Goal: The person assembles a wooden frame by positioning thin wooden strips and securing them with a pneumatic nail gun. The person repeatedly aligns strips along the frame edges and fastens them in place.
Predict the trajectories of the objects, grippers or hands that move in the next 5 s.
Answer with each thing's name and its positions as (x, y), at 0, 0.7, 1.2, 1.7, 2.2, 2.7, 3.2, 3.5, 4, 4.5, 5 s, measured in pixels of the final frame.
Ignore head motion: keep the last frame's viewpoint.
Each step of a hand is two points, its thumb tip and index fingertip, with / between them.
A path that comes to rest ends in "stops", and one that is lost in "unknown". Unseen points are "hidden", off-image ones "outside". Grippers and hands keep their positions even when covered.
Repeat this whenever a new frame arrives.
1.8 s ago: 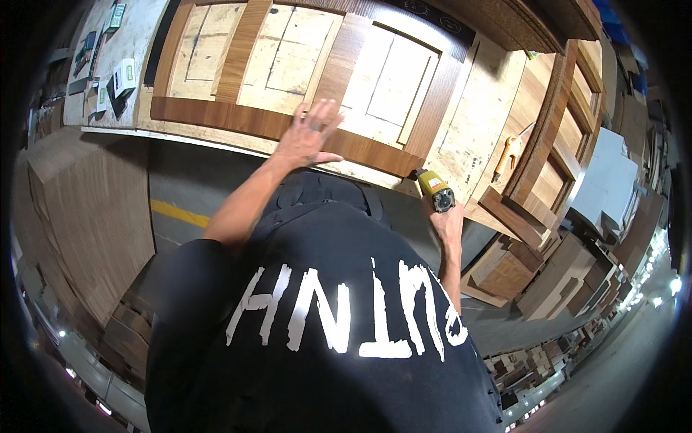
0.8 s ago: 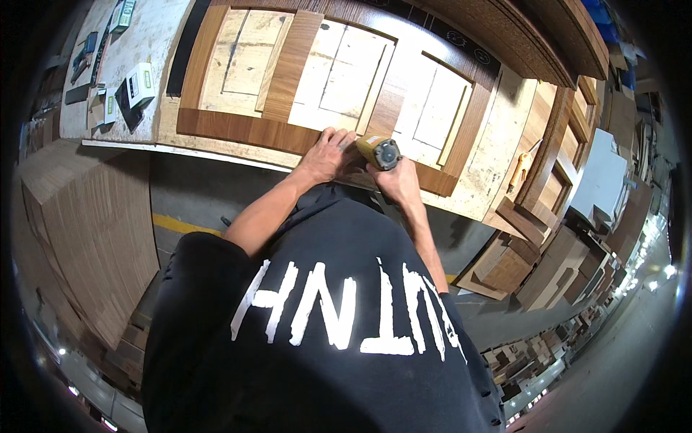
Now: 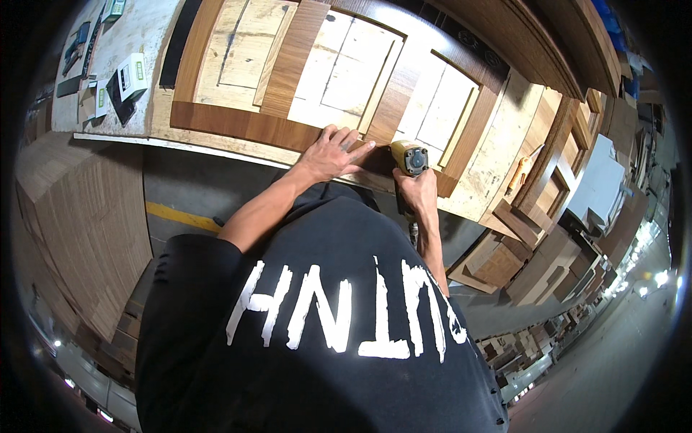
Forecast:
yellow pneumatic nail gun: (410, 158) (404, 170) (404, 170) (403, 169) (403, 168) (394, 160) (389, 173) (344, 138) (320, 124) (306, 146) (309, 147)
left hand: (359, 171)/(375, 144) (358, 170)/(374, 144) (359, 170)/(375, 144) (358, 169)/(372, 143) (356, 167)/(369, 138) (354, 165)/(370, 138) (271, 145)/(263, 97) (266, 147)/(276, 115) stops
right hand: (398, 171)/(406, 172) (398, 183)/(404, 170) (400, 183)/(404, 170) (403, 183)/(404, 166) (402, 182)/(402, 165) (398, 176)/(397, 160) (389, 188)/(390, 174) (332, 150)/(344, 149) (309, 141)/(321, 138) (306, 161)/(310, 141) (309, 167)/(314, 143)

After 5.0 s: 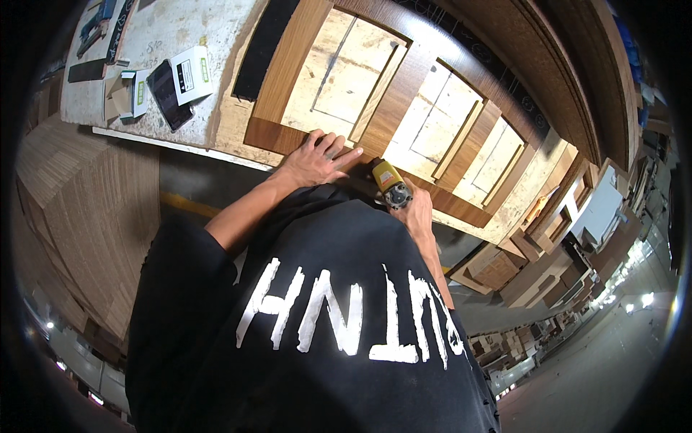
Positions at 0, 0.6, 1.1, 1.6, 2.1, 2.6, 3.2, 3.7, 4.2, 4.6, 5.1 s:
yellow pneumatic nail gun: (391, 185) (389, 183) (381, 180) (393, 187) (331, 149) (285, 130) (297, 129) (297, 130) (300, 129) (302, 134) (295, 139)
left hand: (343, 176)/(361, 150) (341, 174)/(362, 150) (343, 170)/(362, 147) (311, 158)/(292, 109) (285, 150)/(260, 108) stops
right hand: (391, 204)/(396, 181) (390, 200)/(398, 176) (383, 196)/(389, 170) (388, 198)/(396, 183) (339, 170)/(348, 156) (304, 152)/(306, 129) (311, 153)/(318, 135) (309, 154)/(319, 134) (311, 155)/(319, 133) (313, 157)/(319, 136) (306, 161)/(314, 140)

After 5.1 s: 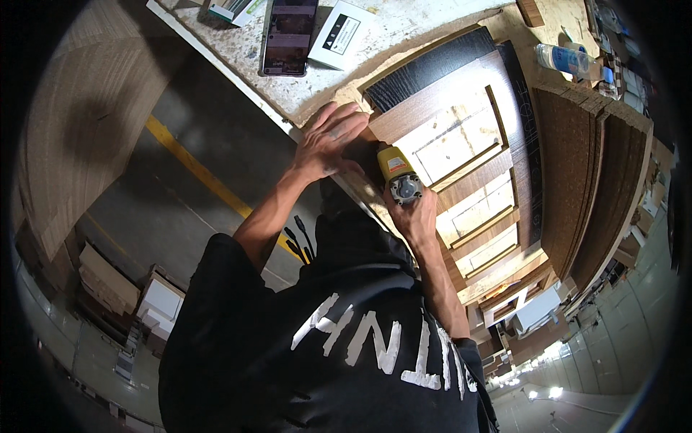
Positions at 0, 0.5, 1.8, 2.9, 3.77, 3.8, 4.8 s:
yellow pneumatic nail gun: (399, 176) (398, 176) (459, 288) (497, 315) stops
brown wooden frame with three openings: (474, 205) (474, 205) (474, 205) (467, 197) (554, 243) (543, 243) (468, 203)
left hand: (363, 174)/(366, 119) (364, 172)/(365, 121) (344, 153)/(355, 103) (454, 154)/(455, 126) (538, 179)/(552, 158) (536, 179)/(552, 157) (404, 196)/(373, 187)
right hand: (386, 196)/(398, 179) (388, 198)/(399, 179) (441, 293)/(446, 283) (492, 247)/(498, 247) (533, 306)/(540, 285) (531, 302)/(537, 281) (490, 254)/(492, 251)

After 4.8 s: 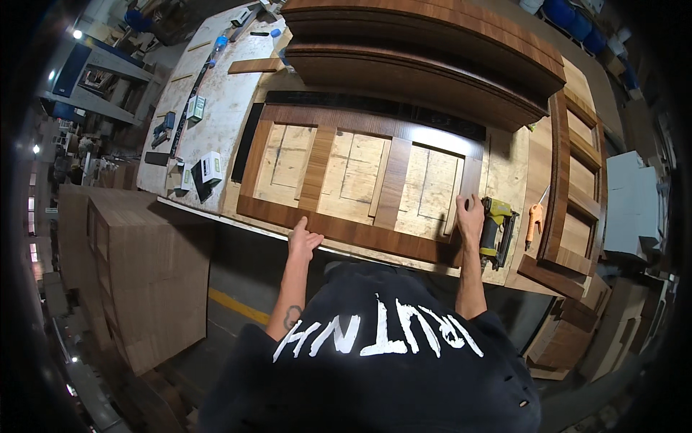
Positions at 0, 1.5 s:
yellow pneumatic nail gun: (496, 229) (504, 158)
left hand: (305, 214)/(306, 231) (406, 169)/(382, 150)
right hand: (459, 196)/(474, 194) (498, 182)/(500, 177)

